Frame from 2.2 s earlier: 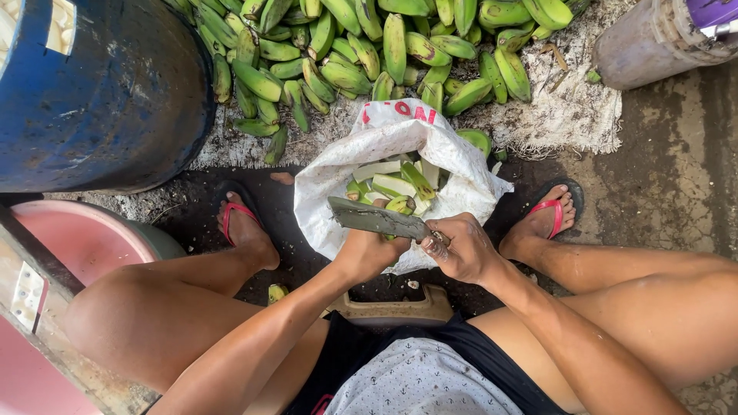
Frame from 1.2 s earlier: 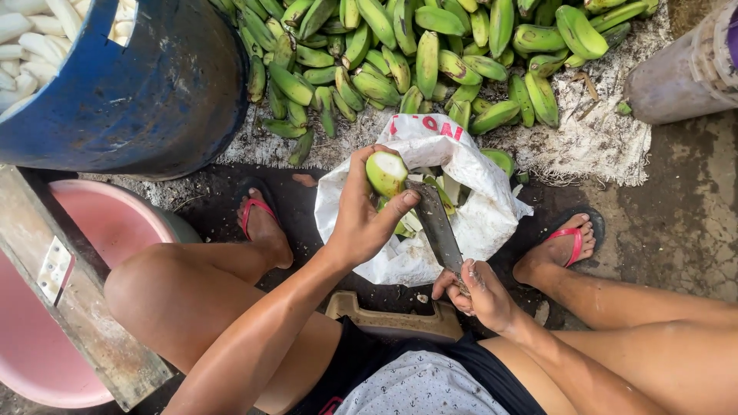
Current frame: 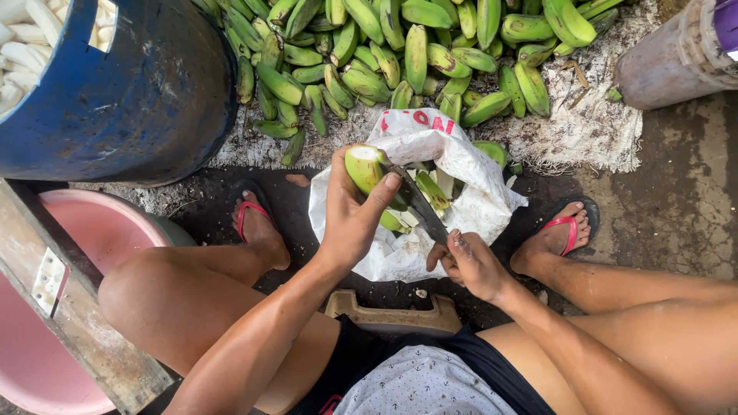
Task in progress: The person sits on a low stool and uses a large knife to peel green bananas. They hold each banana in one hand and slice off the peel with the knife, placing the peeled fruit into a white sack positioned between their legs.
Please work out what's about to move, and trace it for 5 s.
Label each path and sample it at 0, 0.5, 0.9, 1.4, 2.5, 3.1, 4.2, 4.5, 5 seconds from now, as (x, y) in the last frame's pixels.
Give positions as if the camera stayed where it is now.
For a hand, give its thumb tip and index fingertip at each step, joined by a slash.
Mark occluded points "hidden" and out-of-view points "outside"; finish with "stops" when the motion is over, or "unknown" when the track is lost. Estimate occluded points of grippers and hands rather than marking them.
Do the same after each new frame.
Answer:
large knife: (424, 213) (451, 180) (437, 145) (436, 143) (443, 137) (499, 138) (433, 160) (472, 128) (494, 114)
green banana: (369, 173) (374, 161) (419, 196) (431, 202) (424, 200) (443, 208) (427, 213) (429, 206) (407, 196)
left hand: (392, 178)/(375, 155) (389, 158)/(372, 125) (431, 207)/(412, 165) (426, 211)/(419, 176) (457, 232)/(428, 168) (432, 208)/(440, 169) (427, 239)/(424, 188) (440, 227)/(427, 172) (415, 201)/(395, 170)
right hand: (454, 230)/(432, 271) (439, 235)/(432, 249) (419, 217)/(435, 212) (429, 201)/(442, 211) (427, 208)/(431, 201) (445, 219)/(449, 243) (442, 217)/(445, 229) (444, 196)/(452, 206) (461, 180)/(476, 198)

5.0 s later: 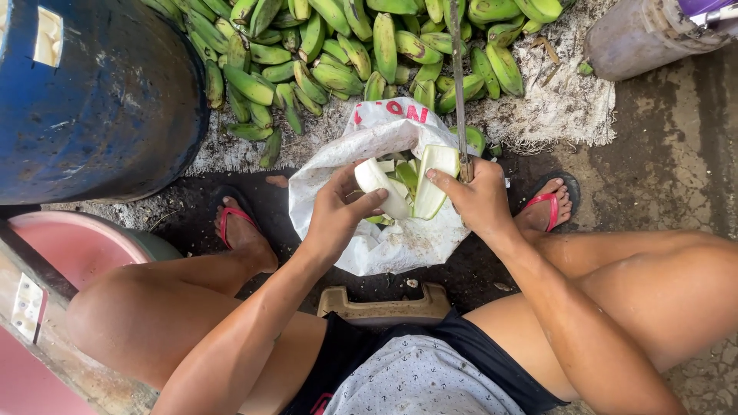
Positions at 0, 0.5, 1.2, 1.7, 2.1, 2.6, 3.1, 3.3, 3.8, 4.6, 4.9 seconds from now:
large knife: (460, 98) (440, 113) (430, 113) (458, 105) (428, 121) (467, 110) (494, 125) (503, 131) (500, 127) (401, 200) (385, 229)
green banana: (337, 78) (337, 78) (337, 78) (337, 78) (337, 78) (337, 78) (337, 78) (339, 74) (338, 56) (387, 217) (398, 227)
left hand: (387, 194)/(368, 163) (374, 186)/(360, 156) (389, 199)/(380, 156) (84, 105)/(154, 64) (412, 195)/(411, 187) (371, 201)/(384, 172) (333, 113)/(334, 85) (332, 93)/(352, 74) (350, 69)/(335, 49) (404, 236)/(381, 214) (409, 251)/(391, 220)
right hand: (434, 168)/(451, 185) (421, 175)/(433, 165) (418, 193)/(418, 194) (438, 173)/(441, 180) (411, 198)/(422, 174) (441, 186)/(440, 168) (460, 192)/(448, 187) (466, 197)/(453, 193) (463, 190)/(446, 193) (444, 223)/(437, 241) (425, 239)/(447, 264)

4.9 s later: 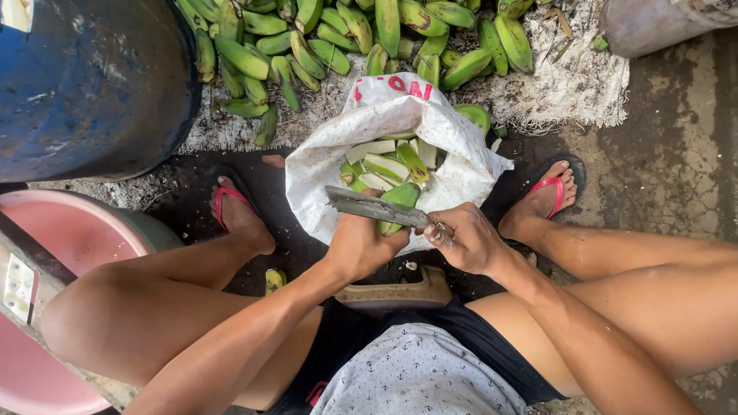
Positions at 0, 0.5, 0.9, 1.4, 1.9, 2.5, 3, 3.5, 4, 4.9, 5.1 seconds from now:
large knife: (384, 210) (396, 184) (417, 155) (396, 202) (388, 199) (407, 162) (406, 198) (403, 200) (396, 174) (441, 107) (462, 99)
green banana: (398, 207) (398, 215) (380, 165) (384, 211) (392, 206) (358, 177) (342, 165) (338, 173) (338, 156) (388, 180) (405, 172)
left hand: (409, 233)/(391, 201) (408, 239)/(398, 203) (383, 182)/(365, 174) (406, 218)/(386, 186) (390, 230)/(381, 207) (380, 193)/(376, 157) (374, 169)/(346, 140) (368, 170)/(339, 142) (340, 148)/(352, 129) (413, 153)/(386, 149) (422, 182)/(399, 158)
right hand: (426, 221)/(448, 246) (433, 199)/(440, 227) (452, 184)/(435, 220) (437, 212)/(460, 236) (426, 211)/(449, 236) (442, 188)/(440, 245) (439, 219)/(424, 263) (434, 221)/(409, 257) (436, 197)/(418, 237) (415, 192)/(409, 176) (422, 178)/(421, 176)

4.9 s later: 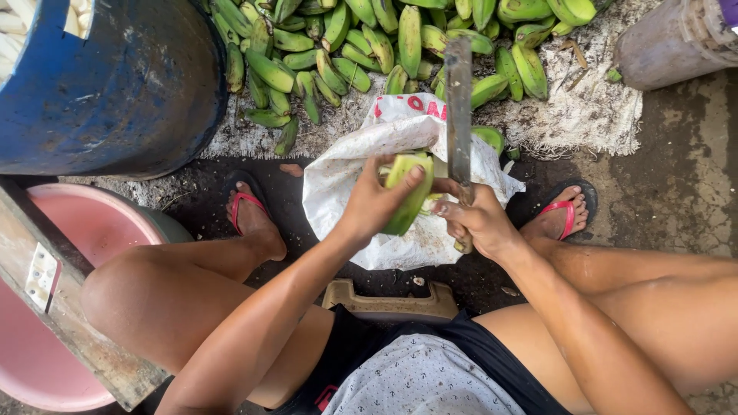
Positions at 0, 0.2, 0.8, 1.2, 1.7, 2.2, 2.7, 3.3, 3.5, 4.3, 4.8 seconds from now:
large knife: (459, 127) (479, 121) (472, 117) (471, 112) (489, 113) (488, 113) (497, 103) (433, 150) (432, 138) (427, 121) (455, 145)
green banana: (406, 193) (422, 186) (422, 187) (427, 192) (423, 198) (413, 188) (353, 136) (398, 169) (399, 169) (418, 189) (412, 181)
left hand: (431, 169)/(404, 164) (438, 196)/(416, 172) (442, 218)/(423, 182) (439, 226)/(420, 194) (422, 226)/(429, 181) (424, 196)/(405, 165) (360, 132)/(338, 122) (422, 178)/(382, 141) (416, 175)/(379, 127) (424, 201)/(419, 145) (416, 188)/(396, 156)
right hand: (430, 207)/(424, 191) (437, 193)/(436, 191) (431, 196)/(435, 196) (439, 205)/(438, 205) (434, 190)/(436, 187) (438, 192)/(449, 198) (461, 184)/(469, 189) (412, 208)/(418, 184) (412, 208)/(413, 183) (428, 207)/(439, 207) (434, 184)/(440, 186)

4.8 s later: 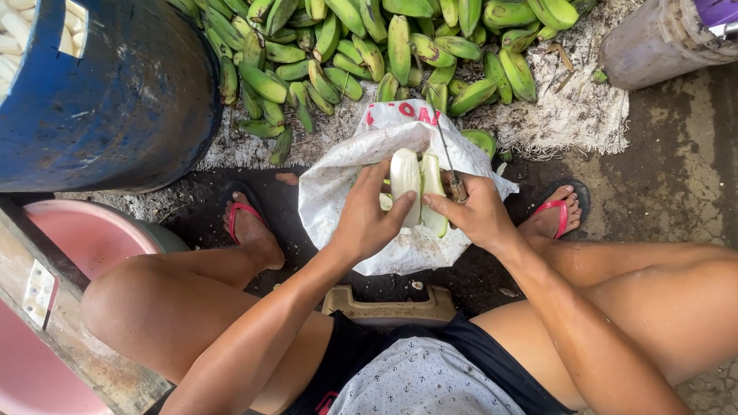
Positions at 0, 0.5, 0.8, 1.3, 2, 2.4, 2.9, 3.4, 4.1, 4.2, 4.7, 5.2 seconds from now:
large knife: (445, 150) (488, 103) (475, 154) (423, 157) (418, 127) (449, 105) (380, 212) (381, 215) (420, 151) (438, 142) (436, 137) (412, 176)
green banana: (405, 187) (385, 175) (352, 156) (389, 177) (401, 196) (387, 180) (379, 159) (380, 160) (385, 178) (384, 182) (346, 172) hidden
left hand: (408, 194)/(388, 162) (399, 177)/(376, 153) (363, 155)/(338, 136) (404, 178)/(383, 149) (414, 204)/(396, 174) (394, 185)/(392, 154) (376, 169)/(383, 148) (373, 167)/(386, 152) (378, 182)/(400, 153) (373, 182)/(398, 155) (330, 156)/(353, 163) (381, 174)/(381, 127)
right hand: (426, 189)/(432, 191) (443, 178)/(451, 192) (446, 183)/(452, 180) (411, 216)/(415, 186) (426, 182)/(432, 182) (446, 173)/(445, 165) (417, 233)/(450, 229) (414, 234)/(452, 231) (451, 184)/(440, 213) (461, 174)/(446, 211) (462, 173)/(447, 211) (462, 195)/(404, 262)

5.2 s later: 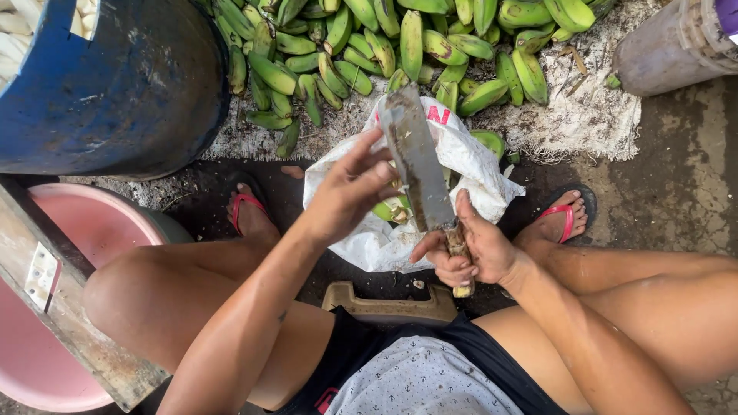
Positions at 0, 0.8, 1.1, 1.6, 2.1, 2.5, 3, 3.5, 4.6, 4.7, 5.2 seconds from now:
large knife: (422, 173) (623, 96) (598, 115) (595, 125) (508, 133) (397, 220) (400, 218) (404, 201) (417, 205) (406, 216) (405, 211)
green banana: (398, 81) (398, 81) (400, 84) (391, 66) (412, 139) (408, 204) (412, 212) (409, 219) (419, 206) (415, 202) (413, 217)
left hand: (394, 168)/(394, 122) (428, 117)/(416, 106) (397, 104)/(395, 106) (392, 72)/(378, 66) (439, 162)/(417, 154) (419, 233)/(403, 203) (411, 238)/(400, 199) (411, 237)/(396, 208) (436, 242)/(421, 208) (411, 236)/(400, 201) (408, 249)/(403, 228)
right hand: (472, 194)/(410, 259) (600, 158)/(525, 176) (568, 184)/(507, 187) (557, 190)/(502, 199) (511, 200)/(467, 211) (440, 240)/(463, 260) (439, 234)/(463, 260) (441, 224)/(464, 259) (458, 224)/(459, 251) (450, 232)/(467, 256) (440, 223)/(461, 252)

